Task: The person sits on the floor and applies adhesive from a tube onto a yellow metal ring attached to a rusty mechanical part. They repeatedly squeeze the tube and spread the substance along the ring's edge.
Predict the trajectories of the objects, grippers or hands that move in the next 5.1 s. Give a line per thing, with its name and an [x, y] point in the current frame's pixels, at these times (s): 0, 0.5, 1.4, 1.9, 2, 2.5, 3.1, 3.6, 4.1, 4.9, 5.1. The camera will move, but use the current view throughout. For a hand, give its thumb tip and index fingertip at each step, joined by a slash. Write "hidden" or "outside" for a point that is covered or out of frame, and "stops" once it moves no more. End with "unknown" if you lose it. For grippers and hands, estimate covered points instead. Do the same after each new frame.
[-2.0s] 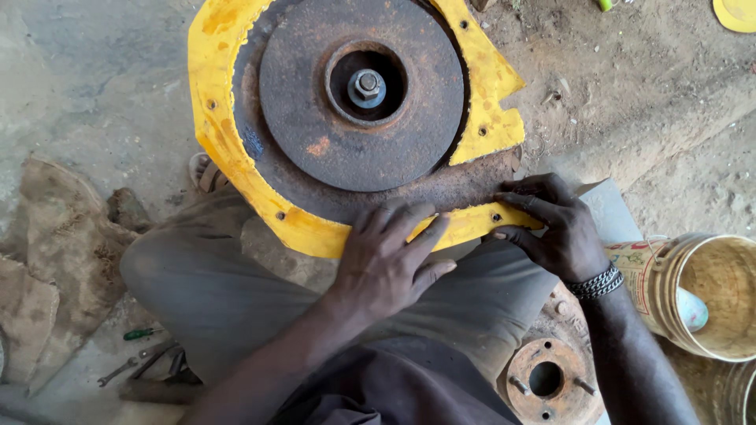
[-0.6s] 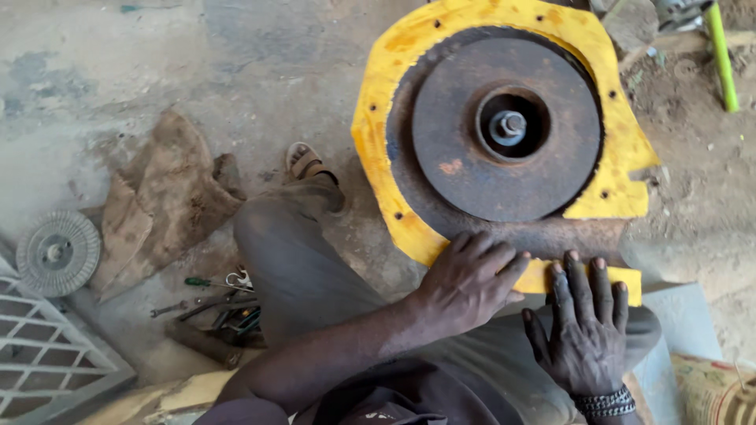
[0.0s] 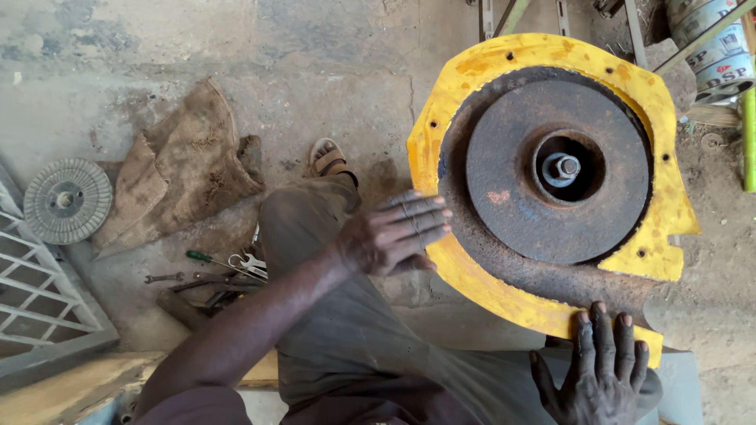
yellow ring-shaped gasket: [444, 250] [435, 226] [431, 215] [430, 213] [430, 213] [428, 196] [433, 208] [438, 226] [429, 223] [433, 215] [433, 215]
left hand: [436, 269]/[443, 229] [428, 199]/[428, 168] [441, 231]/[429, 166] [443, 233]/[435, 164] [443, 232]/[435, 163] [428, 233]/[428, 171] [415, 235]/[419, 171] [457, 271]/[471, 216] [508, 348]/[536, 290] [396, 295]/[389, 260] [261, 302]/[230, 282]
right hand: [537, 353]/[585, 311] [533, 355]/[585, 316] [491, 322]/[516, 289] [429, 269]/[459, 229] [429, 270]/[458, 229] [423, 280]/[453, 233] [641, 273]/[656, 250] [655, 364]/[682, 332] [669, 374]/[686, 366] [547, 406]/[541, 386] [463, 342]/[451, 326]

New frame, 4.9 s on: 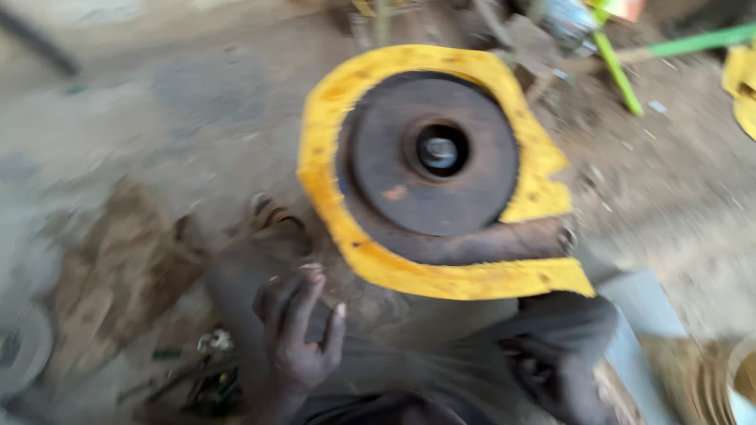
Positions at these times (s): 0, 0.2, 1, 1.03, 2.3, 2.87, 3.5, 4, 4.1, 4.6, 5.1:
blue and white SKF tube: hidden hidden hidden hidden outside [506, 409] [368, 319] [386, 328] [385, 334] [360, 302] [364, 300]
left hand: [335, 309]/[313, 279] [223, 370]/[182, 360] outside outside/[221, 423] [425, 371]/[435, 348] [477, 353]/[480, 330] [365, 324]/[367, 295] [392, 315]/[408, 286] [381, 312]/[408, 283] [378, 278]/[383, 272] [385, 282]/[383, 278]
right hand: [521, 360]/[510, 344] [427, 332]/[412, 322] [346, 318]/[334, 314] [349, 316]/[338, 312] outside outside/[574, 414] [440, 359]/[468, 258] [414, 305]/[441, 239] [417, 301]/[444, 232] [419, 292]/[423, 209] [466, 312]/[394, 240]

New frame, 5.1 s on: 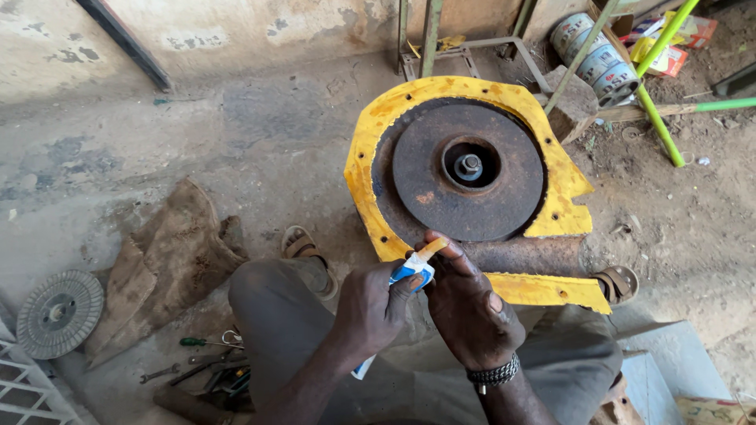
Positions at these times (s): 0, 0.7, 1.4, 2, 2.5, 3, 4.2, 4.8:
yellow ring-shaped gasket: [377, 229] [377, 229] [384, 231] [386, 238] [379, 235] [383, 237] [379, 234] [378, 249]
blue and white SKF tube: [399, 289] [402, 288] [501, 266] [352, 258] [332, 266] [332, 268] [329, 273] [271, 261]
left hand: [421, 273]/[419, 274] [447, 282]/[426, 259] [514, 277]/[514, 239] [388, 251]/[360, 217] [369, 255]/[345, 228] [368, 261]/[346, 221] [362, 260]/[337, 226] [310, 242]/[283, 231]
right hand: [496, 303]/[433, 237] [538, 367]/[495, 287] [590, 375]/[598, 311] [518, 330]/[558, 283] [536, 326]/[580, 280] [550, 345]/[589, 292] [542, 340]/[575, 284] [421, 318]/[443, 263]

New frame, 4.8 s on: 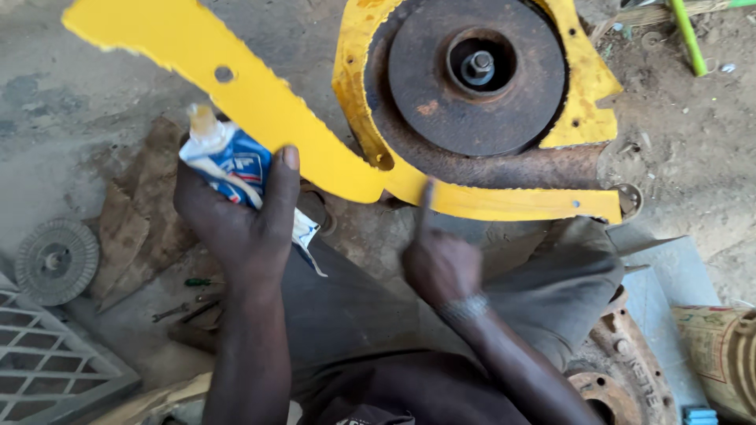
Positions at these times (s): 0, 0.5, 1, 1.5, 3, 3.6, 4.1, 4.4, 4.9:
yellow ring-shaped gasket: [372, 165] [374, 158] [377, 155] [393, 140] [378, 147] [372, 150] [375, 148] [373, 149] [348, 102]
blue and white SKF tube: [242, 177] [216, 196] [263, 265] [386, 306] [363, 232] [354, 194] [352, 189] [351, 190] [345, 222]
left hand: [287, 153]/[253, 140] [245, 169]/[206, 150] [281, 244]/[251, 224] [386, 331]/[392, 290] [397, 224]/[374, 193] [389, 183]/[352, 155] [384, 183]/[346, 155] [385, 183]/[349, 154] [336, 188]/[351, 193]
right hand: [422, 242]/[445, 181] [417, 253]/[440, 185] [465, 265]/[489, 194] [436, 246]/[550, 180] [433, 253]/[434, 206] [441, 259]/[440, 223] [515, 258]/[555, 215] [517, 254]/[552, 205] [509, 223]/[563, 164]

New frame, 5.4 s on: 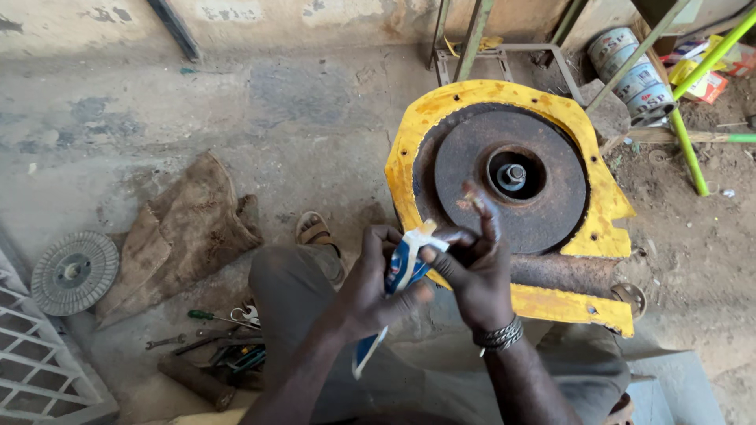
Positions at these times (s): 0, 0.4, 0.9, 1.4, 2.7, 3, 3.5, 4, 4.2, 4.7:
blue and white SKF tube: [398, 280] [422, 196] [448, 215] [476, 206] [475, 277] [465, 250] [475, 307] [486, 369] [390, 331] [433, 261]
left hand: [418, 276]/[403, 249] [394, 263]/[398, 258] [416, 274]/[419, 289] [420, 262]/[427, 262] [416, 346]/[411, 329] [419, 318]/[417, 317] [337, 343]/[333, 293] [286, 319]/[276, 299] [354, 340]/[379, 290] [417, 232]/[460, 224]
right hand: [426, 254]/[471, 188] [416, 255]/[488, 173] [436, 225]/[482, 171] [419, 251]/[428, 219] [493, 252]/[581, 183] [431, 295]/[454, 258] unknown

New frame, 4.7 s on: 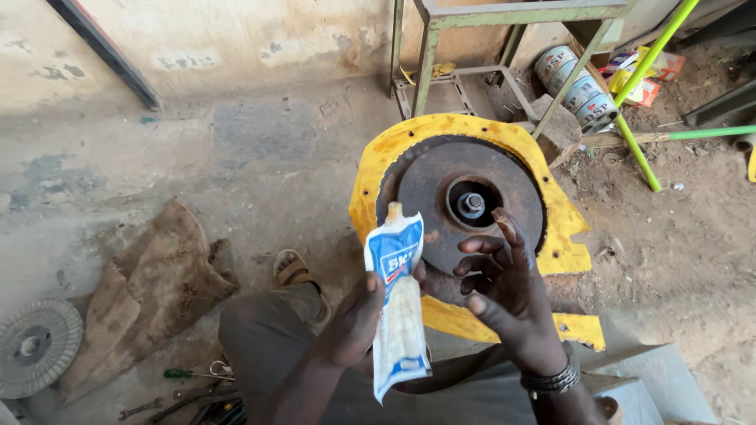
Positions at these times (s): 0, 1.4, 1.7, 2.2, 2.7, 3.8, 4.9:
yellow ring-shaped gasket: [366, 224] [366, 224] [366, 224] [380, 269] [379, 266] stops
blue and white SKF tube: [397, 301] [406, 241] [373, 185] [365, 168] [352, 178] stops
left hand: [376, 275]/[420, 259] [395, 249]/[391, 239] [379, 192]/[359, 181] [395, 172]/[367, 140] [376, 161]/[354, 143] [370, 159]/[346, 143] [369, 158]/[343, 144]
right hand: [469, 304]/[500, 215] [497, 289]/[443, 205] [483, 272]/[446, 194] [418, 214]/[417, 138] [398, 220]/[396, 147] [391, 250]/[364, 190] [378, 204]/[379, 154]

